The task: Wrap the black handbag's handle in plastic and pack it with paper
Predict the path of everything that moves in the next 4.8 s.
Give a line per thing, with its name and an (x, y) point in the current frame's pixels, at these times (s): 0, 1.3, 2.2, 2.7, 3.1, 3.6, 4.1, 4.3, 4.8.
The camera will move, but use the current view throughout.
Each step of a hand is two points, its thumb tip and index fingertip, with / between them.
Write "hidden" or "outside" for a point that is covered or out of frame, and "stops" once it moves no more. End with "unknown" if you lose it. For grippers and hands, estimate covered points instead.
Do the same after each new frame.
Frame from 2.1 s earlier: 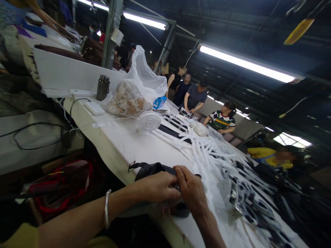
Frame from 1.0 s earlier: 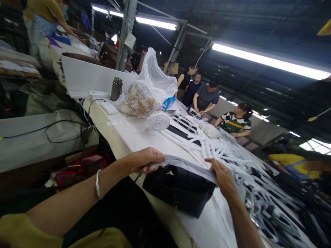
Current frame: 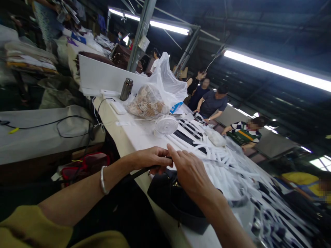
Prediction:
black handbag: (178, 200) (181, 198) (184, 200) (181, 200) (181, 202) (188, 205) (190, 208) stops
left hand: (175, 162)/(168, 168) (155, 178)/(158, 175) (166, 152)/(175, 150) (175, 160)/(177, 157) (195, 168)/(193, 158) (206, 186)/(206, 187) (204, 187)/(205, 189) (204, 188)/(206, 188) (205, 190)/(207, 187)
right hand: (181, 161)/(169, 147) (179, 156)/(177, 159) (188, 163)/(185, 167) (186, 156)/(183, 158) (183, 154)/(179, 150) (257, 161)/(228, 150) (226, 187)/(217, 182) (228, 189)/(217, 186) (221, 191)/(216, 188)

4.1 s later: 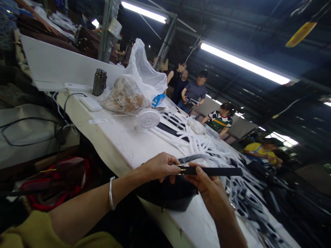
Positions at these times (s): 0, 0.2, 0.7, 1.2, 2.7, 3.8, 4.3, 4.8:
left hand: (181, 171)/(182, 173) (181, 172)/(184, 172) (182, 173)/(184, 171) (180, 175)/(183, 167) (183, 189)/(195, 158) (170, 186)/(173, 181) (174, 190)/(178, 185) (170, 178)/(170, 168)
right hand: (198, 167)/(192, 164) (200, 168)/(193, 168) (195, 171)/(192, 170) (199, 171)/(196, 172) (201, 183)/(196, 171) (229, 160)/(227, 153) (211, 172)/(209, 178) (198, 169)/(200, 174)

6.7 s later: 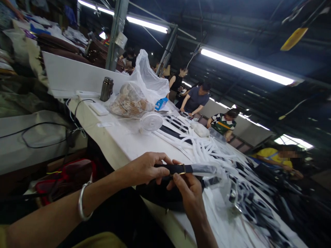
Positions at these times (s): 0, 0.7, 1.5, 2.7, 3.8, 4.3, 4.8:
left hand: (170, 172)/(172, 170) (177, 175)/(176, 174) (174, 168)/(176, 170) (185, 171)/(182, 168) (163, 189)/(174, 172) (151, 174)/(149, 174) (160, 166)/(156, 174)
right hand: (174, 174)/(172, 164) (185, 174)/(183, 174) (176, 169)/(177, 161) (188, 168)/(187, 165) (167, 182)/(166, 176) (178, 179)/(176, 175) (175, 169)/(172, 172)

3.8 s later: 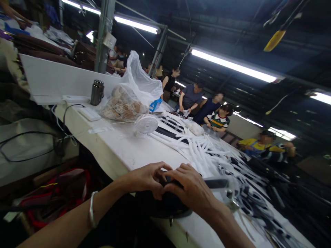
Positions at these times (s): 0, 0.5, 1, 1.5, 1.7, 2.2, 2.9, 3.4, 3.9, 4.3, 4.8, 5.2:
black handbag: (169, 200) (166, 196) (165, 202) (176, 199) (179, 199) (178, 200) (175, 200) (173, 197) (172, 195) (170, 194) stops
left hand: (162, 195)/(172, 176) (149, 180)/(147, 180) (157, 171)/(154, 180) (187, 207)/(189, 192) (190, 199)/(192, 186) (190, 183)/(190, 175) (185, 182)/(187, 175) (181, 181)/(184, 173) (181, 182)/(180, 173) (178, 168)/(178, 170) (131, 149)/(128, 149) (125, 137)/(126, 134)
right hand: (166, 187)/(164, 181) (176, 183)/(174, 179) (173, 173)/(170, 176) (215, 134)/(212, 133) (230, 131)/(227, 129) (246, 129)/(241, 126) (202, 175)/(209, 187) (193, 173)/(201, 185) (189, 172)/(196, 182) (179, 178)/(175, 163) (186, 171)/(188, 170) (181, 168)/(179, 164)

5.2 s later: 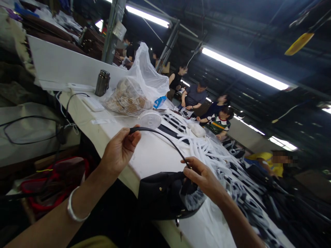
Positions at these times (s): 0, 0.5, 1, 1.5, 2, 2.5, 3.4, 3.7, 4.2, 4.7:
black handbag: (170, 196) (171, 204) (173, 202) (174, 200) (176, 204) (178, 201) (172, 201) (171, 196) (165, 194) (166, 197)
left hand: (129, 132)/(130, 129) (175, 152)/(174, 155) (182, 162)/(182, 160) (180, 166)/(181, 163) (185, 163)/(183, 166) (188, 232)/(188, 210) (177, 183)/(179, 178) (172, 174)/(174, 172) (171, 176)/(174, 173) (169, 178)/(172, 175)
right hand: (184, 169)/(182, 164) (178, 166)/(174, 151) (184, 165)/(182, 158) (186, 167)/(183, 163) (187, 167)/(186, 168) (208, 158)/(209, 158) (198, 178)/(196, 180) (192, 178)/(188, 179) (180, 175)/(177, 175) (180, 175)/(177, 176)

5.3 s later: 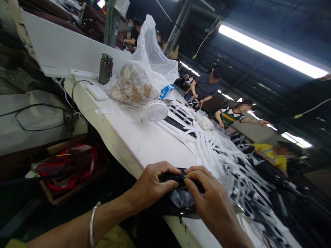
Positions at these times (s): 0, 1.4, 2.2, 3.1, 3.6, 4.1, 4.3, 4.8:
left hand: (177, 184)/(181, 175) (179, 190)/(181, 182) (172, 192)/(175, 184) (175, 188)/(177, 185) (169, 188)/(169, 180) (169, 187)/(170, 183) (169, 187)/(170, 182) (172, 190)/(172, 182)
right hand: (189, 179)/(186, 183) (187, 189)/(182, 191) (181, 190)/(178, 193) (180, 187)/(179, 191) (176, 188)/(173, 192) (179, 187)/(176, 189) (179, 189)/(175, 190) (180, 185)/(178, 190)

